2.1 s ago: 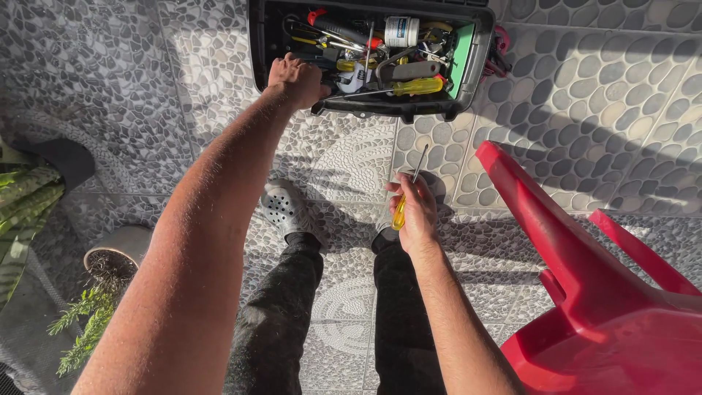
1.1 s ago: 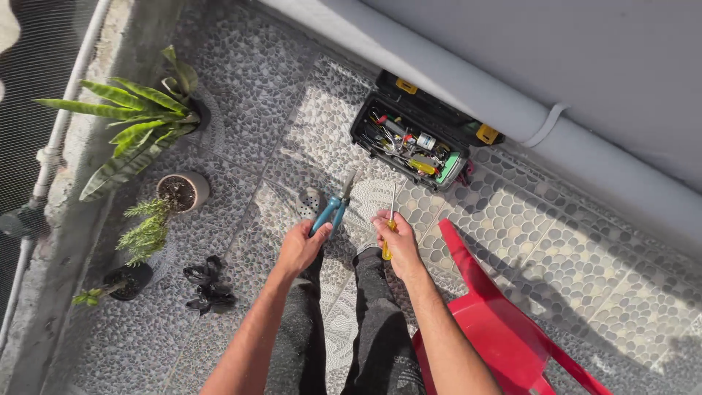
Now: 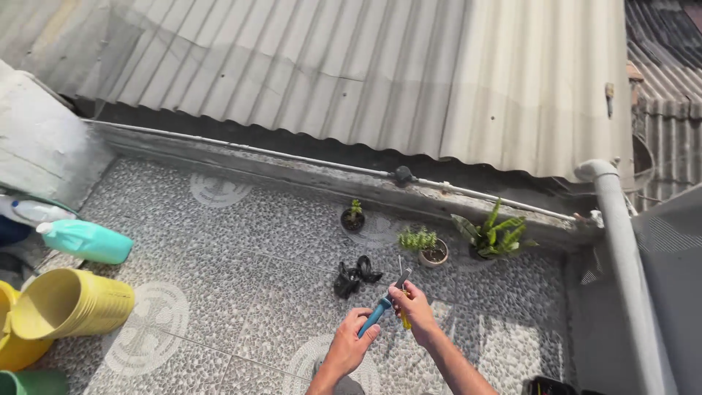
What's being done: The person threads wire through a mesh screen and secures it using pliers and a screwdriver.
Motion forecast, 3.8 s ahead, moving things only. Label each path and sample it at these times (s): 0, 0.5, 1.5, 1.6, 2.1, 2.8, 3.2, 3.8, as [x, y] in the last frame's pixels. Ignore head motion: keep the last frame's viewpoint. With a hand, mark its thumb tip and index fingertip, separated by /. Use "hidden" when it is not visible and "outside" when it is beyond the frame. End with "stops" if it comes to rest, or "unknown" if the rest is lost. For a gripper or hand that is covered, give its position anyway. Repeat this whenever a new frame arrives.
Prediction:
yellow-handled screwdriver: [403, 298] [219, 275] [69, 137] [55, 126] [29, 64] outside outside outside
blue-handled pliers: [383, 306] [199, 290] [36, 158] [19, 151] outside outside outside outside
left hand: [377, 323]/[378, 325] [202, 309]/[200, 318] [38, 161]/[47, 167] [20, 153]/[29, 159] outside outside outside outside
right hand: [390, 287]/[392, 290] [204, 266]/[209, 275] [57, 136]/[61, 141] [42, 125]/[47, 130] [18, 63]/[22, 67] outside outside outside

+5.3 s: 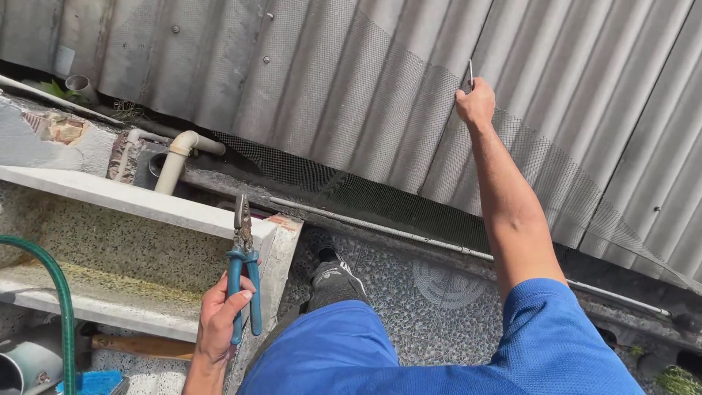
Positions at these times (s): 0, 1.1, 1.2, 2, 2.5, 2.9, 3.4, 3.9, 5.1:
yellow-handled screwdriver: [472, 81] [446, 256] [442, 270] [487, 281] [403, 45] [367, 51] [335, 80] [310, 116] [285, 120]
blue-handled pliers: [244, 261] [345, 126] [379, 112] [394, 146] [367, 189] [355, 203] [285, 233] [196, 190] [167, 98]
gray mesh screen: [406, 137] [393, 221] [405, 231] [408, 238] [356, 86] [336, 86] [271, 114] [224, 141] [189, 136]
left hand: [246, 293]/[253, 292] [369, 154]/[368, 140] [398, 139]/[392, 130] [410, 161]/[398, 170] [391, 212]/[384, 213] [379, 219]/[371, 218] [297, 236]/[294, 248] [209, 195]/[219, 203] [180, 109]/[186, 113]
right hand: [459, 91]/[466, 93] [443, 270]/[453, 272] [440, 282]/[449, 284] [467, 287]/[464, 283] [370, 69]/[395, 62] [363, 74]/[361, 69] [331, 96]/[323, 92] [299, 131]/[294, 118] [272, 138]/[258, 127]

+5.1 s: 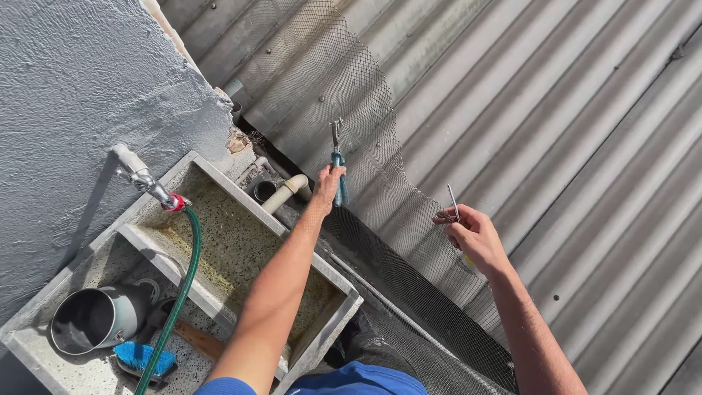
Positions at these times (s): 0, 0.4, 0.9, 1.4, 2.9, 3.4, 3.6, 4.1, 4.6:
yellow-handled screwdriver: [460, 223] [459, 226] [459, 227] [448, 226] [341, 166] [329, 153] stops
blue-handled pliers: [338, 160] [333, 156] [333, 161] [337, 159] [295, 208] stops
gray mesh screen: [378, 203] [376, 205] [376, 206] [373, 210] [354, 231] [352, 229] stops
left hand: [344, 171]/[343, 174] [342, 164]/[340, 160] [341, 169]/[341, 170] [348, 166]/[346, 166] [303, 206]/[302, 206] stops
right hand: [443, 230]/[433, 218] [444, 234]/[433, 221] [445, 239]/[434, 224] [437, 241]/[426, 227] [339, 165]/[340, 164] [330, 152]/[327, 147] stops

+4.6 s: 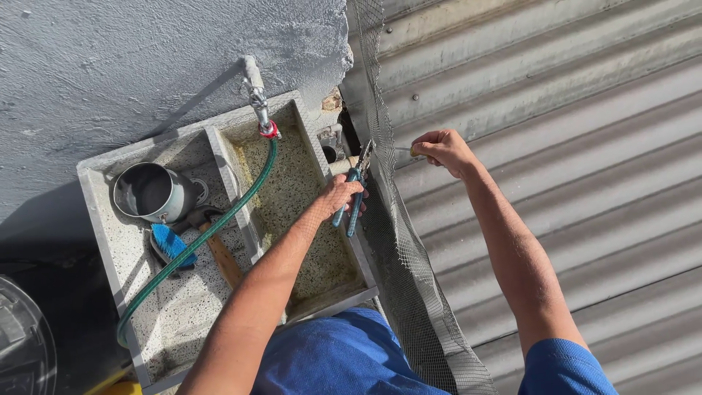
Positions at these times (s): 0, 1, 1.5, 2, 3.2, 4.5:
right hand: [414, 145]/[411, 142] [418, 145]/[416, 142] [420, 149]/[413, 167] [408, 144]/[418, 160] [416, 145]/[417, 160] [411, 158]/[413, 150]

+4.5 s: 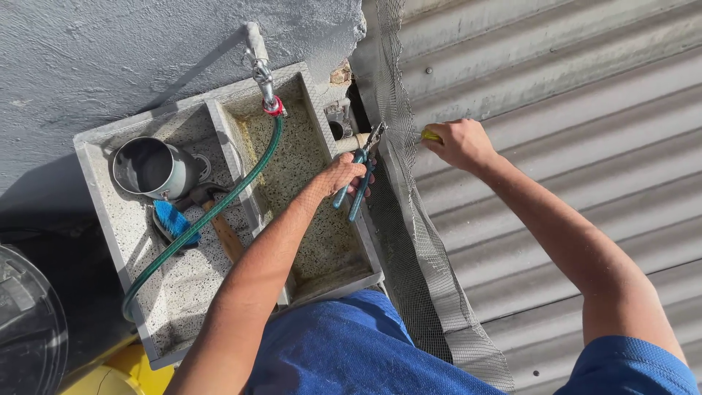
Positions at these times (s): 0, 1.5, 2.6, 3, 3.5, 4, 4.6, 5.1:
right hand: [426, 140]/[429, 131] [430, 135]/[436, 148] [426, 143]/[430, 153] [432, 136]/[430, 139] [429, 143]/[432, 133] [427, 139]/[418, 158] [429, 138]/[427, 146] [422, 146]/[430, 146]

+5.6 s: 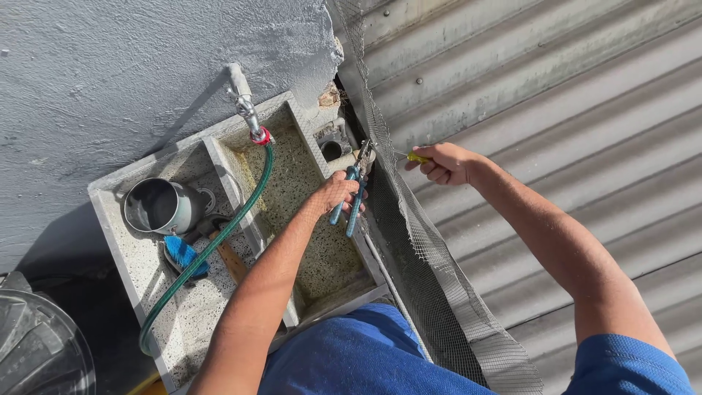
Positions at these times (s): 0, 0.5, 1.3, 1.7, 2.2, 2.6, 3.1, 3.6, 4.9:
right hand: [415, 150]/[409, 165] [412, 157]/[417, 146] [408, 154]/[414, 149] [416, 143]/[408, 155] [411, 154]/[409, 143] [413, 153]/[407, 168] [415, 159]/[418, 149] [412, 151]/[412, 159] [414, 153]/[416, 146]

